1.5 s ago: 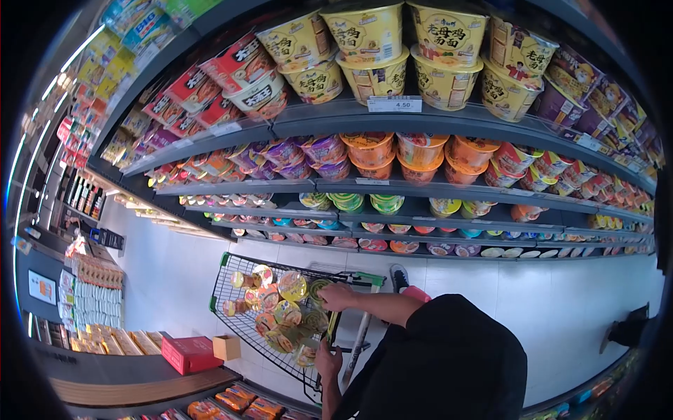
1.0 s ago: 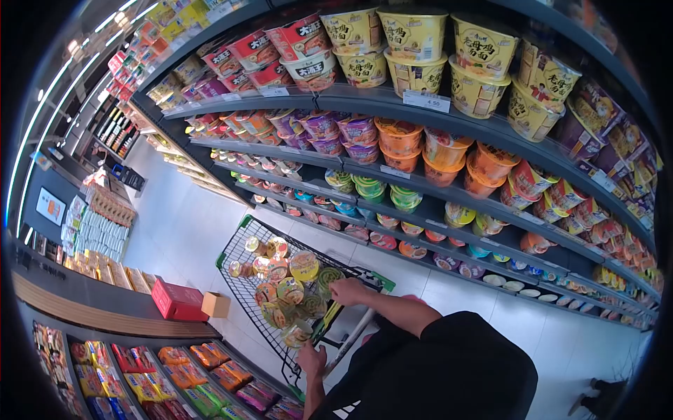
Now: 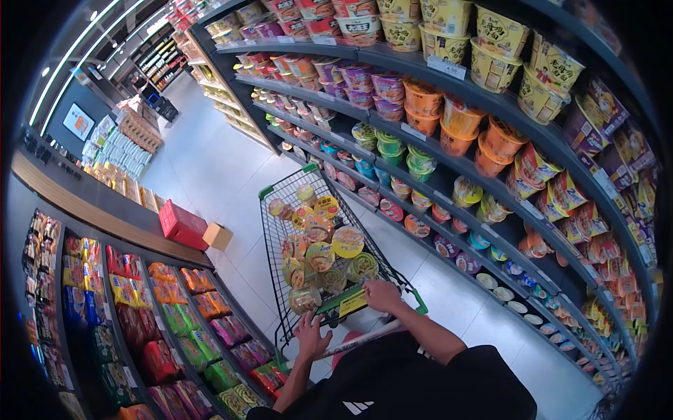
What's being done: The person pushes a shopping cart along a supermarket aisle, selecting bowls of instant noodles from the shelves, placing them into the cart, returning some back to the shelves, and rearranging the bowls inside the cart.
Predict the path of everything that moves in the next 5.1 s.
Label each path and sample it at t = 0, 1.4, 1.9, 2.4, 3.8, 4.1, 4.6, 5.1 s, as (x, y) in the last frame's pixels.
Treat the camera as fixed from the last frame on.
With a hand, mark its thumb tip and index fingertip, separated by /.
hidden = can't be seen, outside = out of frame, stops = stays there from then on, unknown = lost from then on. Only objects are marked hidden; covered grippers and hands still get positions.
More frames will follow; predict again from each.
shopping cart with green trim: (326, 257) (307, 252) (297, 243) (287, 257) (305, 249) (300, 248) (275, 233) (280, 228)
left hand: (331, 335)/(322, 316) (268, 315)/(265, 299) (252, 300)/(253, 285) (242, 300)/(244, 287) (246, 258)/(256, 248) (243, 255)/(254, 244) (234, 222)/(244, 217) (243, 210)/(253, 205)
right hand: (366, 295)/(366, 289) (330, 312)/(339, 313) (312, 310)/(318, 313) (301, 323)/(306, 325) (277, 309)/(282, 313) (274, 306)/(277, 313) (243, 277)/(247, 282) (248, 266)/(249, 270)

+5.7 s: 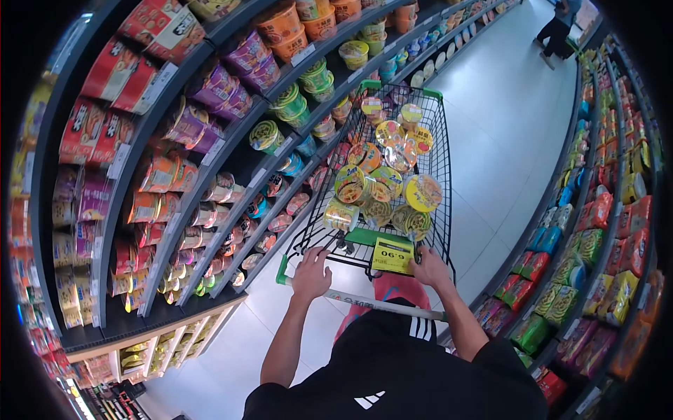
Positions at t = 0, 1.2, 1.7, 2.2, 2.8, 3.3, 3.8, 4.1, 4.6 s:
shopping cart with green trim: (383, 191) (387, 152) (387, 150) (387, 151) (391, 147) (384, 149) (380, 160) (383, 168) (383, 168)
green instant noodle bowl: (412, 222) (412, 222) (412, 222) (412, 222) (412, 222) (410, 201) (393, 193) (379, 206) (356, 219)
left hand: (327, 270)/(326, 252) (326, 236)/(325, 220) (324, 228)/(324, 212) (327, 221)/(326, 204) (334, 228)/(333, 212) (337, 231)/(335, 215) (336, 231)/(333, 215) (342, 228)/(327, 202) (348, 238)/(316, 200)
right hand: (410, 263)/(420, 249) (401, 211)/(420, 205) (401, 203)/(413, 197) (399, 214)/(407, 205) (398, 204)/(419, 192) (392, 200)/(418, 184) (382, 197)/(405, 173) (376, 219)/(401, 186) (352, 231)/(373, 197)

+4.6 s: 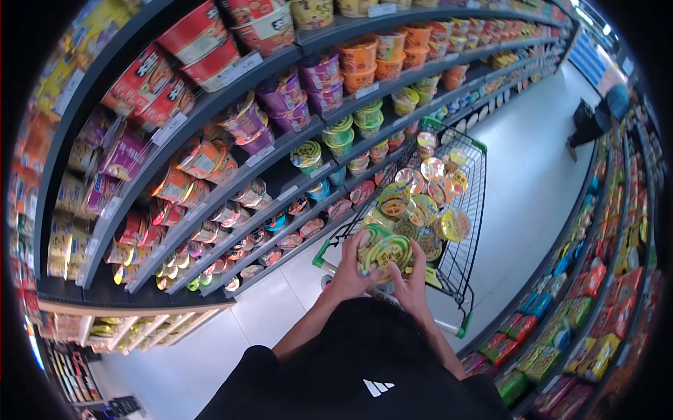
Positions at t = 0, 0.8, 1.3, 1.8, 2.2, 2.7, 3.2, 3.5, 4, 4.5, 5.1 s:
shopping cart with green trim: (419, 218) (424, 221) (420, 212) (417, 207) (415, 206) (412, 206) (412, 206) (414, 208) (415, 208) stops
green instant noodle bowl: (385, 255) (323, 217) (286, 176) (285, 167) (288, 171) (288, 173) stops
left hand: (381, 272)/(361, 231) (307, 222)/(296, 210) (283, 177)/(276, 185) (276, 164)/(275, 176) (276, 168)/(283, 174) (281, 175)/(284, 182) (281, 180)/(285, 187) (302, 185)/(305, 186) (353, 239)/(352, 232) (358, 239)/(359, 233) (375, 237)/(377, 226)
right hand: (388, 266)/(412, 239) (396, 289)/(404, 271) (396, 284)/(402, 270) (390, 274)/(394, 264) (385, 270)/(389, 259) (384, 268)/(388, 259) (383, 267)/(387, 260) (383, 268)/(387, 260) (379, 271)/(384, 262) (427, 228)/(442, 214) (434, 233)/(456, 207)

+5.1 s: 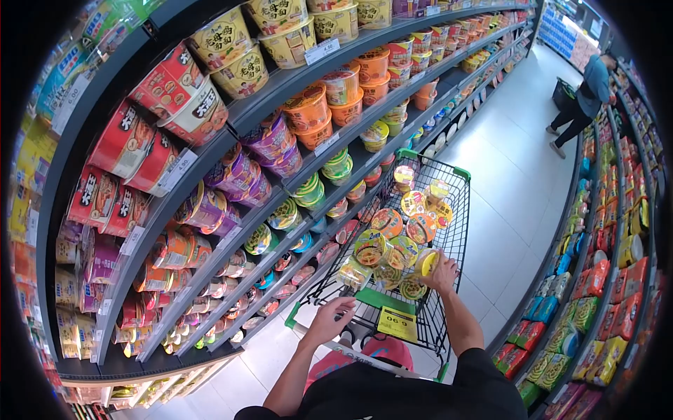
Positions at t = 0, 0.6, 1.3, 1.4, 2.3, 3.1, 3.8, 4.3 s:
shopping cart with green trim: (397, 255) (393, 254) (393, 254) (393, 254) (395, 251) (420, 236) (462, 212) (480, 197)
yellow instant noodle bowl: (430, 265) (424, 307) (393, 295) (375, 295) (336, 315) (351, 289) (403, 233) (405, 195)
left hand: (352, 312)/(354, 299) outside (181, 419)/outside (254, 372)/(261, 362) (301, 319)/(305, 294) (324, 294)/(329, 263) (394, 230)/(388, 204) (392, 194)/(393, 186)
right hand: (420, 279)/(441, 248) (413, 319)/(446, 302) (364, 317)/(404, 290) (342, 321)/(379, 289) (381, 347)/(399, 331) (404, 327)/(419, 311) (453, 278)/(468, 265) (483, 252)/(494, 241)

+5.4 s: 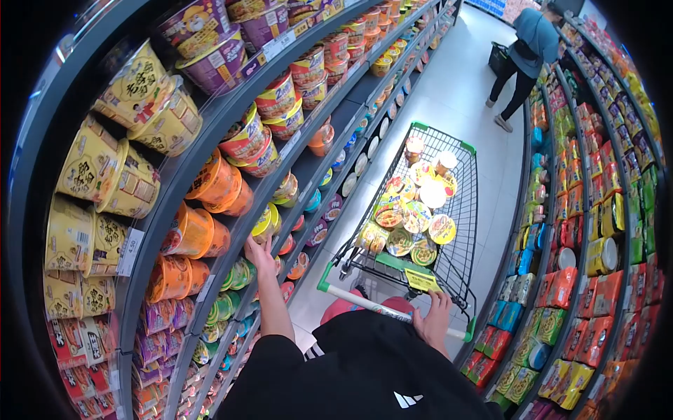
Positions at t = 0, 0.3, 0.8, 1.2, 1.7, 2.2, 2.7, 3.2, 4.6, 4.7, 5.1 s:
shopping cart with green trim: (415, 226) (424, 215) (433, 207) (434, 206) (428, 206) (432, 202) (435, 200) (437, 214) (407, 292) (407, 292) (407, 286)
yellow instant noodle bowl: (442, 229) (442, 229) (442, 229) (442, 229) (442, 229) (442, 229) (442, 229) (442, 229) (442, 229) (442, 229) (419, 274)
left hand: (247, 231)/(247, 228) (241, 231)/(245, 236) (241, 231)/(241, 238) (241, 226)/(241, 228) (248, 226)/(246, 226) (260, 220)/(259, 229) (407, 252)/(401, 241) (405, 258)/(396, 250) (368, 351)/(350, 349) stops
right hand: (419, 310)/(432, 292) (429, 300)/(441, 283) (440, 290)/(450, 273) (438, 291)/(449, 274) (436, 291)/(447, 273) (440, 289)/(450, 271) (439, 287)/(449, 270) (438, 291)/(448, 276) (424, 309)/(434, 298) (423, 305)/(436, 290) (415, 296)/(427, 268)

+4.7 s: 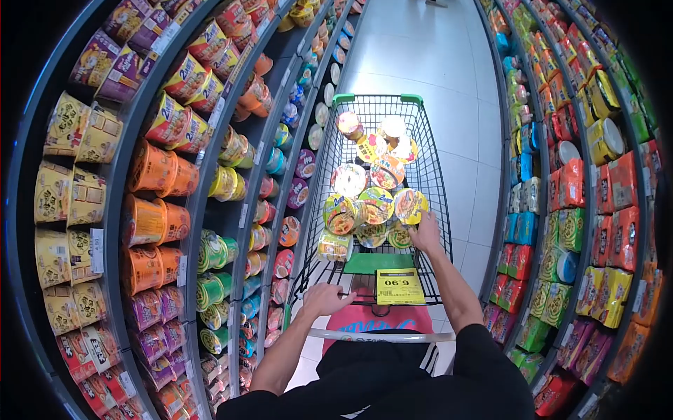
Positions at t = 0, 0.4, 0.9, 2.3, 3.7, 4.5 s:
shopping cart with green trim: (374, 215) (371, 209) (366, 205) (379, 205) (369, 142) (375, 129)
yellow instant noodle bowl: (410, 206) (409, 201) (409, 201) (333, 274) (219, 223) (227, 220)
left hand: (354, 296)/(338, 299) (355, 292)/(339, 295) (356, 287)/(339, 290) (326, 284)/(300, 257) (211, 233)/(228, 229) (219, 228)/(231, 225)
right hand: (411, 231)/(422, 211) (402, 224)/(405, 190) (410, 222)/(412, 185) (362, 310)/(381, 266) (367, 255)/(379, 242) (375, 213)/(389, 203)

